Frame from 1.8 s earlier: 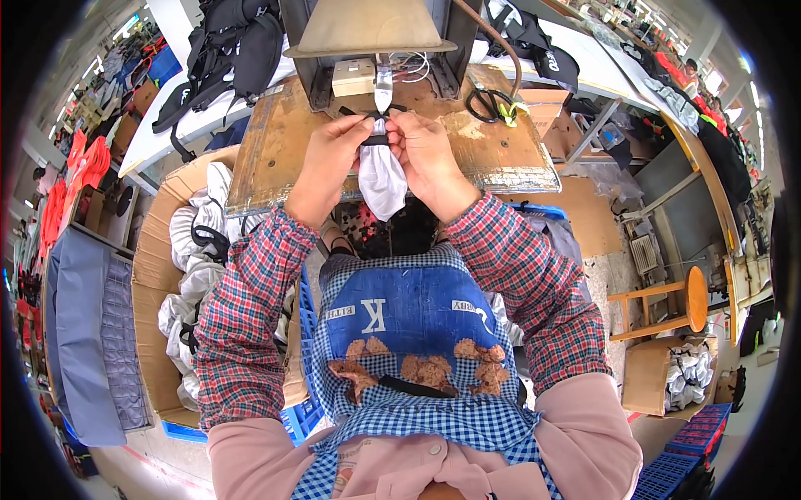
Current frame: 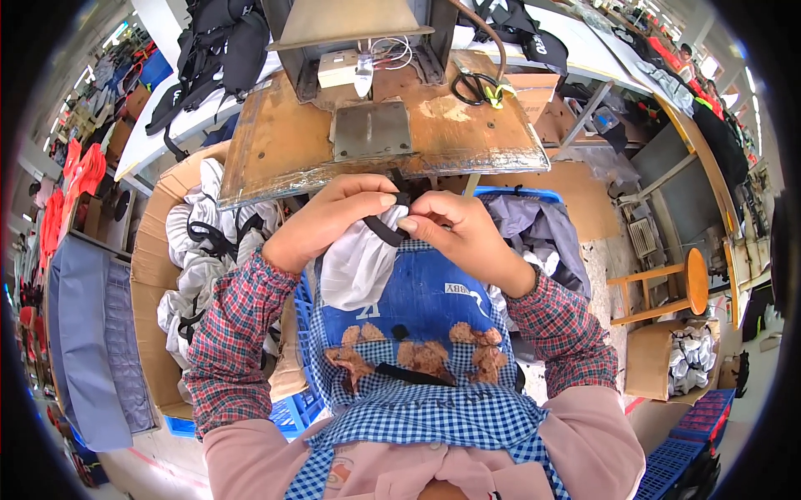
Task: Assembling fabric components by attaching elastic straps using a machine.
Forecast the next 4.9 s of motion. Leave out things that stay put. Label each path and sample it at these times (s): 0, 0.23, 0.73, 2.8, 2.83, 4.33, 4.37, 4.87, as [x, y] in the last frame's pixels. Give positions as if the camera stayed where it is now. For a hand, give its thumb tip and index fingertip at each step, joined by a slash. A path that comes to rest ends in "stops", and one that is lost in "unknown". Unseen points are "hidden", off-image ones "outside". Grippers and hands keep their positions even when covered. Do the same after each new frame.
white fabric pouch with black elastic: [360, 256] [351, 254] [327, 189] hidden hidden hidden hidden hidden
white fabric pouch with black elastic: hidden hidden hidden hidden hidden [380, 282] [381, 282] [370, 316]
left hand: [389, 194]/[397, 205] [380, 200]/[388, 201] [351, 134]/[356, 148] [208, 227]/[203, 230] [205, 228]/[199, 230] [367, 277]/[356, 251] [365, 277]/[354, 252] [364, 293]/[368, 279]
right hand: [408, 226]/[412, 222] [414, 199]/[413, 216] [389, 130]/[380, 145] [501, 248]/[507, 225] [497, 248]/[503, 226] [379, 257]/[384, 254] [380, 257]/[384, 253] [391, 270]/[385, 256]

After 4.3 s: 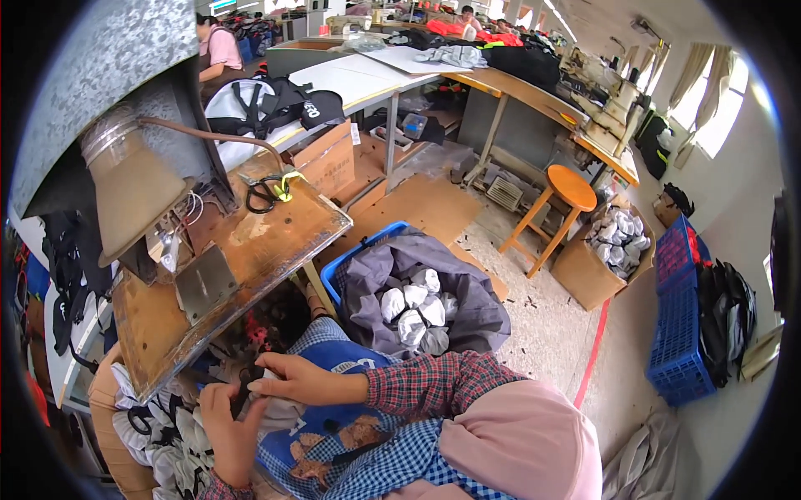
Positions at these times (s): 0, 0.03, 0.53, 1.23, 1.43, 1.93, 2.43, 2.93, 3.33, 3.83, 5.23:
white fabric pouch with black elastic: [270, 403] [271, 402] [278, 432] [278, 433] [279, 438] [270, 426] [208, 378] [186, 342] [179, 319] [175, 320] [201, 355]
left hand: [259, 404]/[237, 391] [258, 404]/[237, 392] [263, 417]/[263, 405] [268, 413]/[267, 395] [271, 415]/[274, 400] [259, 406]/[262, 392] [203, 351]/[206, 339] [181, 311]/[187, 310] [176, 288]/[183, 287] [172, 288]/[176, 290] [192, 325]/[199, 305]
right hand: [256, 385]/[262, 379] [256, 386]/[261, 379] [264, 392]/[257, 383] [270, 398]/[262, 390] [279, 405]/[259, 398] [275, 388]/[265, 381] [224, 325]/[217, 320] [199, 284]/[198, 284] [195, 266]/[194, 265] [192, 263]/[190, 263] [199, 300]/[199, 307]

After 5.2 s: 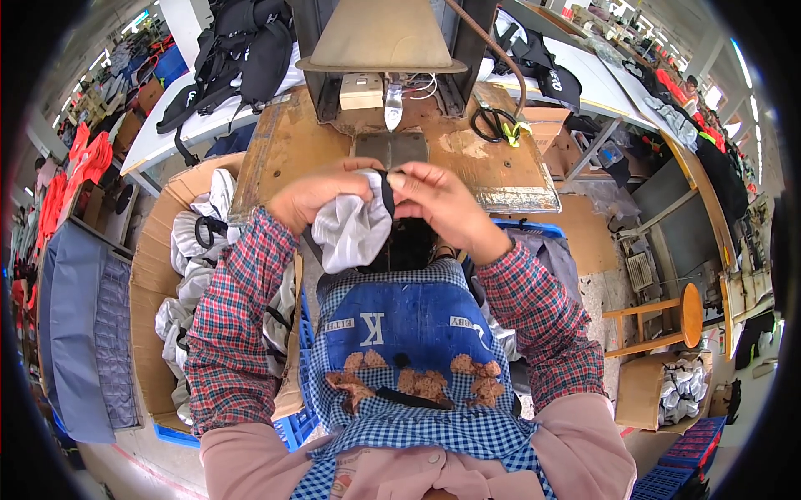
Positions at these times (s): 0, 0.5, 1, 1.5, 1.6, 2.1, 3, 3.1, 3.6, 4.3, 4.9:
white fabric pouch with black elastic: [354, 225] [370, 234] [370, 276] [377, 194] [379, 190] [382, 181] [388, 179] [388, 178] [379, 206] [370, 203] [378, 183]
left hand: [371, 191]/[386, 177] [383, 235]/[380, 193] [381, 220]/[382, 222] [377, 152]/[375, 154] [376, 146]/[375, 151] [378, 136]/[384, 143] [377, 134]/[382, 137] [377, 134]/[382, 137] [365, 155]/[373, 159] [371, 148]/[372, 160] [371, 130]/[381, 137]
right hand: [399, 174]/[389, 179] [389, 210]/[383, 217] [402, 208]/[398, 216] [402, 143]/[395, 154] [403, 138]/[398, 150] [406, 130]/[400, 137] [409, 126]/[402, 134] [409, 126]/[402, 134] [421, 150]/[413, 161] [401, 154]/[395, 158] [404, 130]/[398, 132]

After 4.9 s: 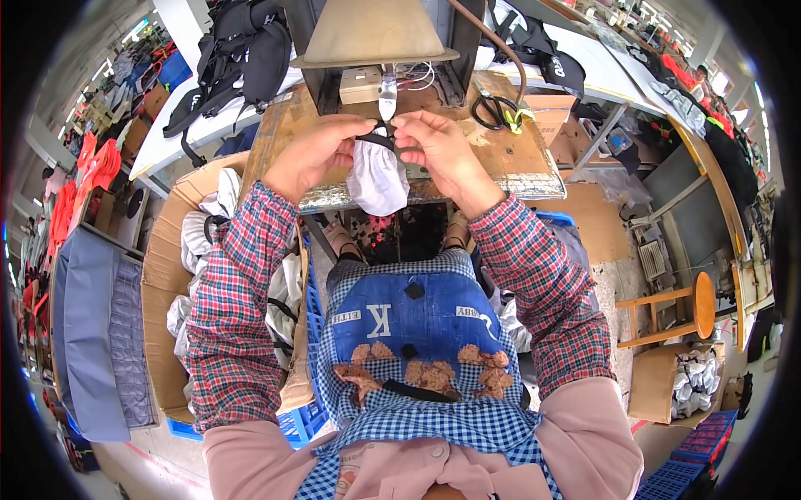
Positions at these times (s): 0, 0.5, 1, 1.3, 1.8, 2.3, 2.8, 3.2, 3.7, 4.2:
white fabric pouch with black elastic: [377, 175] [389, 215] [404, 256] [410, 254] [396, 255] [358, 220] [349, 181] [351, 169] [395, 208] [588, 245]
left hand: [367, 122]/[378, 129] [384, 153]/[380, 172] [393, 225]/[395, 221] [396, 233]/[389, 232] [405, 216]/[402, 202] [382, 188]/[379, 178] [378, 152]/[375, 150] [382, 139]/[380, 135] [417, 172]/[409, 165] [424, 274]/[424, 250]
right hand: [400, 121]/[394, 123] [400, 198]/[399, 174] [418, 231]/[397, 225] [410, 214]/[397, 186] [397, 191]/[391, 189] [400, 162]/[401, 164] [398, 129]/[391, 143] [399, 117]/[391, 129] [417, 182]/[400, 182] [592, 255]/[597, 255]

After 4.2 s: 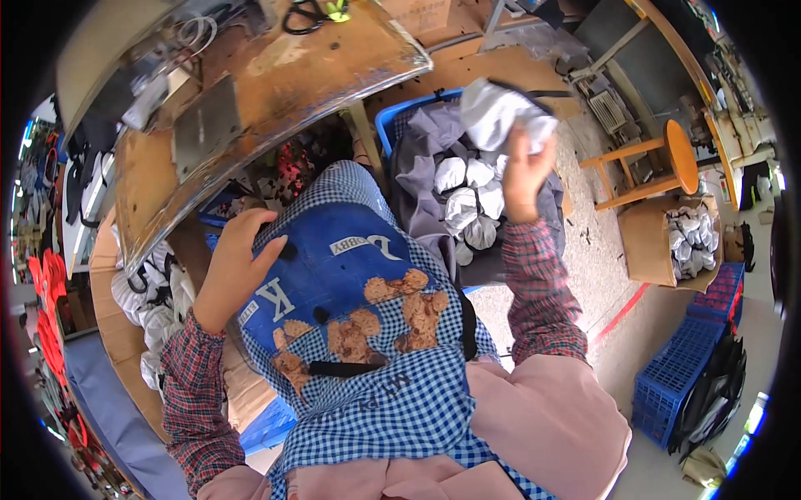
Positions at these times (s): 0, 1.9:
white fabric pouch with black elastic: [506, 117] [442, 173]
left hand: [281, 241]/[273, 213] [147, 318]/[143, 310]
right hand: [514, 129]/[523, 127] [427, 187]/[433, 184]

